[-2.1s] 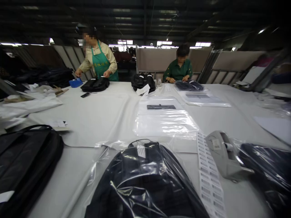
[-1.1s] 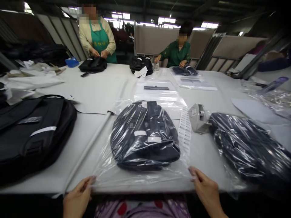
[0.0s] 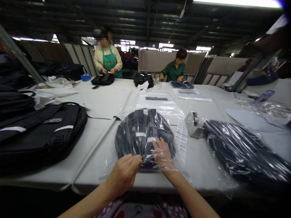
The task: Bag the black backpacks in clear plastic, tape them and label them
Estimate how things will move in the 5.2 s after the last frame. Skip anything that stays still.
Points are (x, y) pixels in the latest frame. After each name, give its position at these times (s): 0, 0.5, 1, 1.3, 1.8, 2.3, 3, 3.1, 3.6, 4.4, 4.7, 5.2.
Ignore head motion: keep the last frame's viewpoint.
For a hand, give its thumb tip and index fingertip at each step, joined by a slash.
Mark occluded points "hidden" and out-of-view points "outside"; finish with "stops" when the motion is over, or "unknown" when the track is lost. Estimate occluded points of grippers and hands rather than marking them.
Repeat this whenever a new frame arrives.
left hand: (139, 165)/(143, 163) (132, 173)/(139, 173) (133, 178)/(140, 173) (141, 148)/(145, 138) (149, 165)/(154, 149) (141, 175)/(153, 157) (104, 191)/(110, 185) (120, 192)/(126, 187) (126, 170)/(127, 162) (122, 158)/(122, 154) (133, 166)/(138, 162) (146, 162)/(155, 161)
right hand: (155, 149)/(152, 142) (144, 156)/(145, 148) (147, 154)/(141, 151) (144, 157)/(141, 152) (178, 153)/(180, 140) (158, 166)/(155, 153) (160, 162)/(153, 152) (160, 161)/(153, 151) (172, 176)/(167, 171) (181, 180)/(172, 176) (169, 185)/(164, 178) (151, 171)/(151, 174)

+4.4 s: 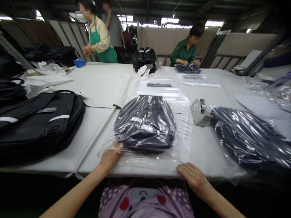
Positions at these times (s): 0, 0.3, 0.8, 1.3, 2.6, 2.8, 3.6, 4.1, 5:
clear plastic bag: (145, 131) (148, 131) (149, 131) (149, 132) (150, 131) (150, 132) (150, 131) (150, 132) (151, 124)
left hand: (124, 147)/(124, 143) (136, 155)/(140, 151) (150, 151)/(159, 150) (155, 153)/(161, 151) (145, 159)/(147, 151) (139, 149)/(143, 150) (136, 155)/(141, 155) (136, 182)/(142, 158) (138, 148)/(137, 150)
right hand: (187, 169)/(177, 165) (174, 173)/(168, 166) (154, 159)/(154, 162) (160, 180)/(156, 175) (171, 151)/(164, 148) (171, 154)/(165, 150) (182, 177)/(170, 162) (182, 171)/(179, 171) (177, 141)/(176, 144)

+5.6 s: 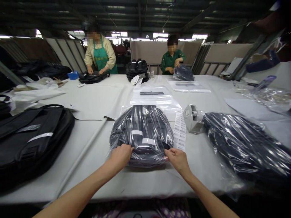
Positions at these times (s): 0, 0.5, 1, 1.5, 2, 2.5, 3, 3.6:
left hand: (132, 147)/(128, 153) (138, 158)/(142, 158) (134, 158)/(131, 157) (132, 154)/(133, 155) (131, 147)/(129, 150) (128, 149)/(140, 143) (133, 154)/(150, 150) (129, 153)/(149, 150)
right hand: (166, 150)/(166, 156) (165, 150)/(165, 155) (166, 152)/(166, 156) (156, 156)/(155, 158) (161, 148)/(158, 152) (161, 147)/(161, 152) (162, 149)/(165, 153) (179, 150)/(180, 159)

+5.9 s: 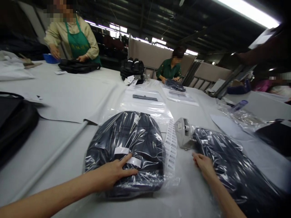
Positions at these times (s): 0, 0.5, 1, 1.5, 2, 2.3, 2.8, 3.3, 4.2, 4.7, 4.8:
left hand: (114, 175)/(138, 170) (118, 176)/(138, 171) stops
right hand: (190, 149)/(193, 155) (148, 177)/(149, 177) (148, 165)/(151, 162) (147, 172)/(144, 177) (147, 175)/(144, 178) (143, 170)/(141, 171) (146, 173)/(142, 168) (144, 172)/(142, 168) (155, 161)/(144, 153) (141, 166)/(142, 143) (141, 159)/(142, 140)

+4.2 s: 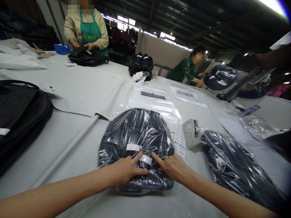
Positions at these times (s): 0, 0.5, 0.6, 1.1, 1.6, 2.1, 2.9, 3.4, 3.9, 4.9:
left hand: (131, 174)/(149, 172) (131, 175)/(149, 174) (130, 175)/(148, 174) (124, 166)/(135, 157) outside/(93, 166) (84, 178)/(90, 186) (62, 181)/(58, 174) (112, 185)/(117, 169) (112, 185)/(124, 172) unknown
right hand: (166, 162)/(154, 152) (151, 165)/(152, 142) (151, 159)/(153, 140) (132, 174)/(134, 151) (130, 174)/(128, 177) (133, 171)/(133, 175) (129, 167)/(130, 171) (130, 166)/(130, 170) (162, 144)/(158, 140) (203, 131)/(202, 132)

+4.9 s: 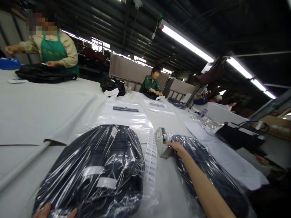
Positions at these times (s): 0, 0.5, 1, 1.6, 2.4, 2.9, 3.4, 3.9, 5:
black backpack with white strap stripes: (95, 173) (95, 173) (95, 173) (95, 173) (95, 173) (95, 173) (99, 181) hidden outside
clear plastic bag: hidden hidden (111, 176) (106, 184) (106, 177) (107, 176) (105, 175) outside (83, 216)
right hand: (169, 138)/(168, 139) (170, 149)/(171, 153) (164, 157)/(166, 161) outside outside (142, 154)/(143, 152) (135, 160)/(139, 151) (141, 196)/(136, 184) outside/(132, 201)

